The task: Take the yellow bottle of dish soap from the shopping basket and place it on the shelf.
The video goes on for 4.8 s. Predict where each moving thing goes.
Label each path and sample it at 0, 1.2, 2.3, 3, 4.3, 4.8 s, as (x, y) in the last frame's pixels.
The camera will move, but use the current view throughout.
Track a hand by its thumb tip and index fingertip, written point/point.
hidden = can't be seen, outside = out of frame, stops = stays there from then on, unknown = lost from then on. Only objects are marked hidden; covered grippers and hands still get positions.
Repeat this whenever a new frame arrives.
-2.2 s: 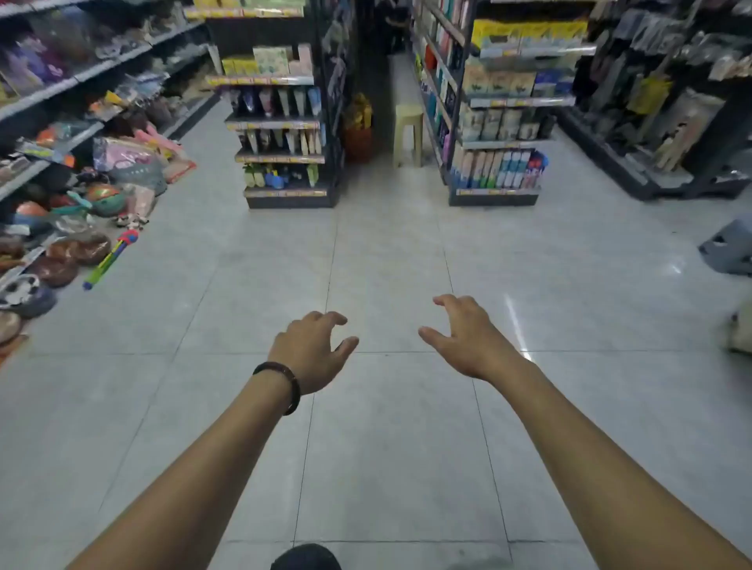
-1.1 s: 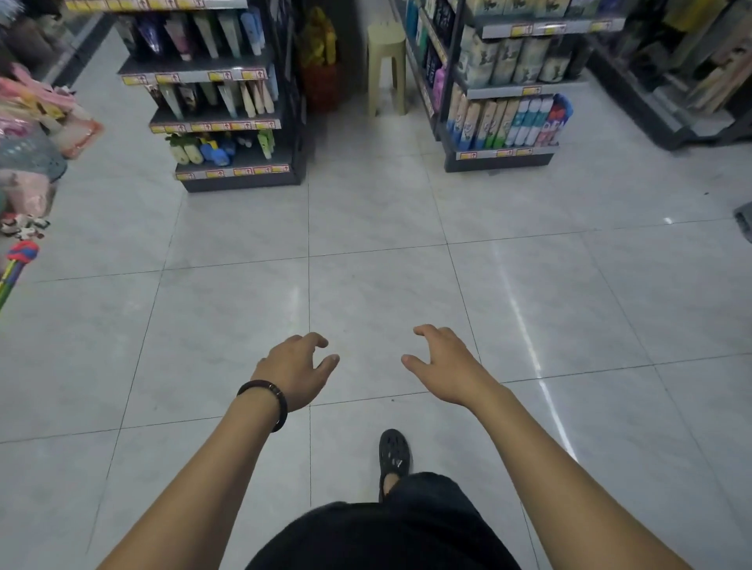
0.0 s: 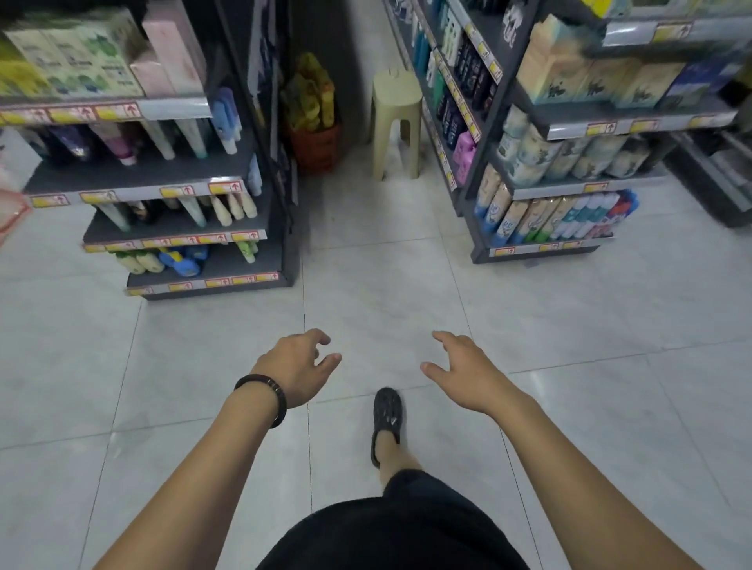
yellow dish soap jug with yellow and red label: hidden outside hidden hidden (333, 70) (330, 76)
left hand: (337, 351)/(328, 341) (335, 53)/(329, 60) outside outside/(292, 2) (341, 84)/(327, 97) (340, 86)/(326, 98)
right hand: (423, 361)/(435, 331) (379, 64)/(386, 63) outside outside (334, 80)/(318, 79) (324, 85)/(313, 89)

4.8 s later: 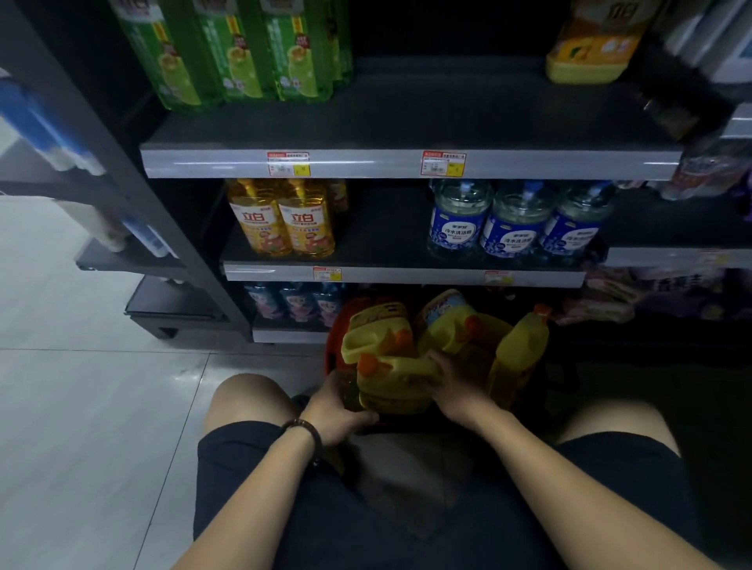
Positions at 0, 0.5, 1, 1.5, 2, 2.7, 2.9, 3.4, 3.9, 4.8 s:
yellow dish soap jug with yellow and red label: (396, 384) (413, 359) (408, 234) (369, 16) outside outside outside outside outside outside
left hand: (377, 421)/(355, 376) (406, 403)/(378, 346) (461, 301)/(346, 221) (413, 61)/(370, 33) outside outside outside outside outside (450, 369)/(444, 357)
right hand: (413, 374)/(423, 349) (443, 316)/(444, 321) (421, 175)/(451, 229) outside outside outside outside outside outside (523, 353)/(537, 338)

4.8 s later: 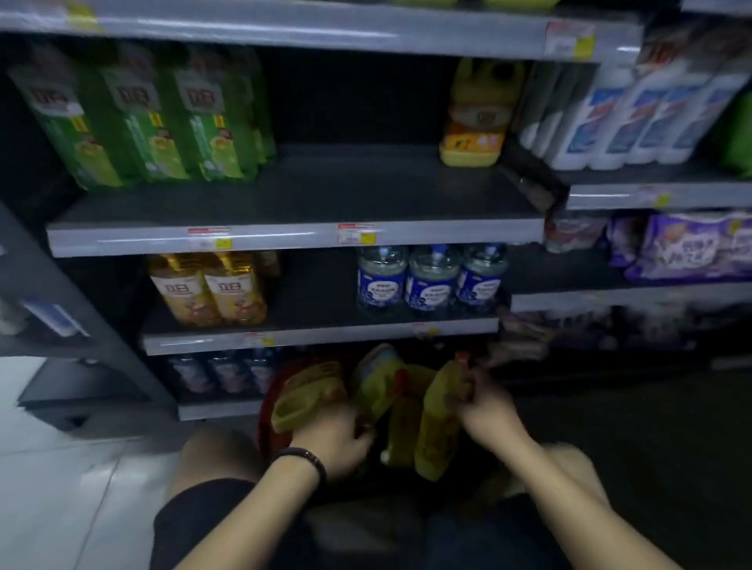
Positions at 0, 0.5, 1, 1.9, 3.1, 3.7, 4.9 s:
yellow dish soap jug with yellow and red label: (442, 417) (444, 406) (451, 407) (402, 401) outside outside outside
left hand: (374, 426)/(370, 415) (380, 437)/(384, 430) (367, 423)/(368, 399) (388, 397)/(375, 389) outside outside (203, 100)/(202, 76)
right hand: (444, 401)/(455, 385) (408, 414)/(463, 390) (431, 415)/(457, 402) (427, 392)/(419, 366) outside outside (262, 0)/outside

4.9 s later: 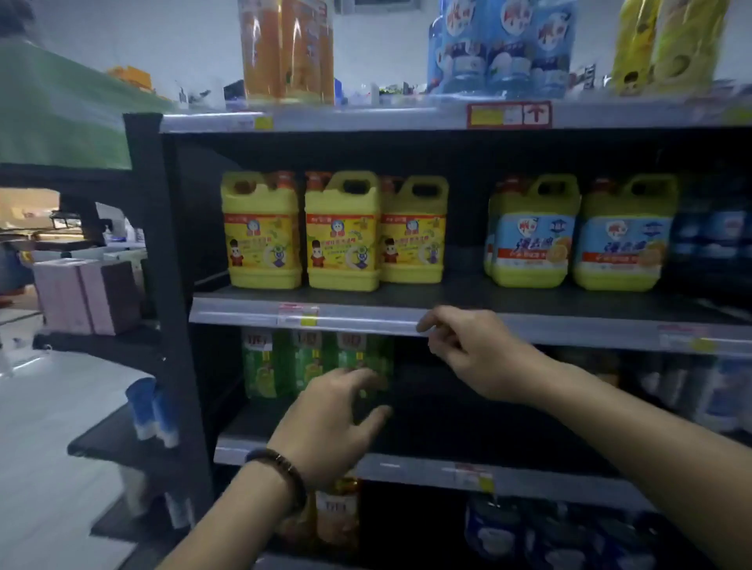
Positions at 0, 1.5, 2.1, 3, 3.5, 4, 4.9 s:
yellow dish soap jug with yellow and red label: hidden outside outside (476, 496) (455, 364) (422, 296) (433, 248)
left hand: (390, 404)/(388, 380) outside outside outside/(465, 509) (459, 384)/(436, 356) (476, 278)/(376, 198) (437, 239)/(410, 205)
right hand: (435, 336)/(420, 330) outside outside (520, 563)/(518, 516) (480, 391)/(480, 342) (427, 306)/(441, 262) (454, 242)/(455, 221)

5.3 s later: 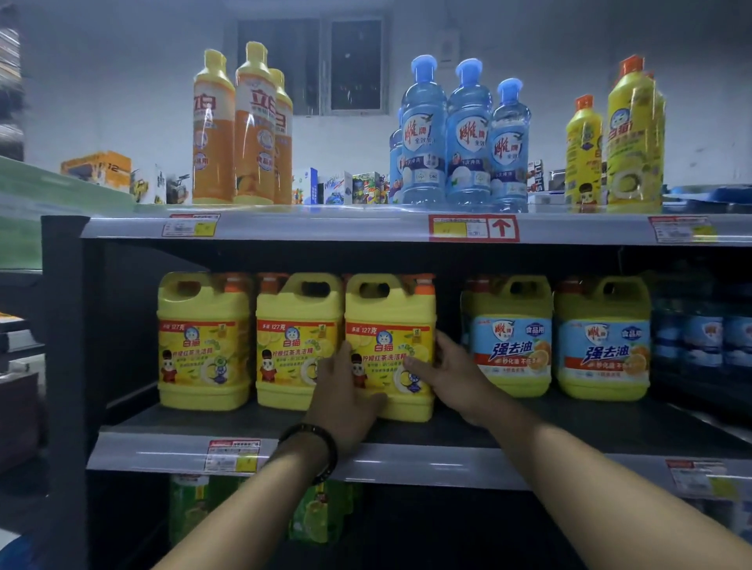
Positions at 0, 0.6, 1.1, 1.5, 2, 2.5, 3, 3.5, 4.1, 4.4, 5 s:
yellow dish soap jug with blue label: outside outside outside outside outside outside outside outside outside outside (554, 471)
left hand: (381, 391)/(359, 338) (383, 397)/(379, 375) outside outside outside outside outside outside outside outside/(529, 569) (660, 529)/(519, 417)
right hand: (401, 359)/(410, 335) (415, 361)/(422, 355) (476, 498)/(472, 497) outside outside outside outside outside outside outside outside/(602, 442)

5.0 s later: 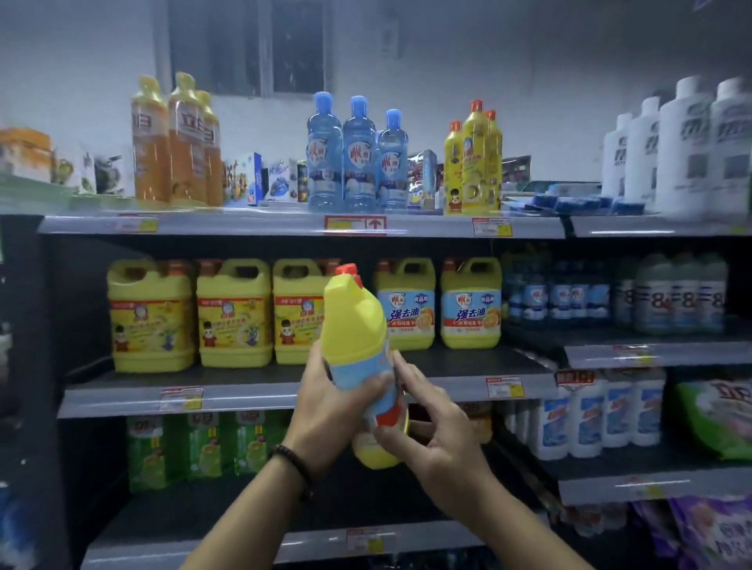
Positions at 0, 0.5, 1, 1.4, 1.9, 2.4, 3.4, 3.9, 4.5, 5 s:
yellow dish soap jug with blue label: (362, 364) (408, 336) (410, 311) (405, 311) (407, 310) (407, 334) stops
left hand: (399, 381)/(359, 343) (398, 319)/(391, 323) (397, 302)/(398, 296) (391, 307)/(386, 302) (397, 328)/(384, 314) outside outside outside outside outside
right hand: (369, 419)/(389, 348) (406, 375)/(444, 298) (402, 340)/(453, 281) (406, 339)/(448, 289) (419, 344)/(436, 305) (439, 567)/(437, 555) outside outside outside outside

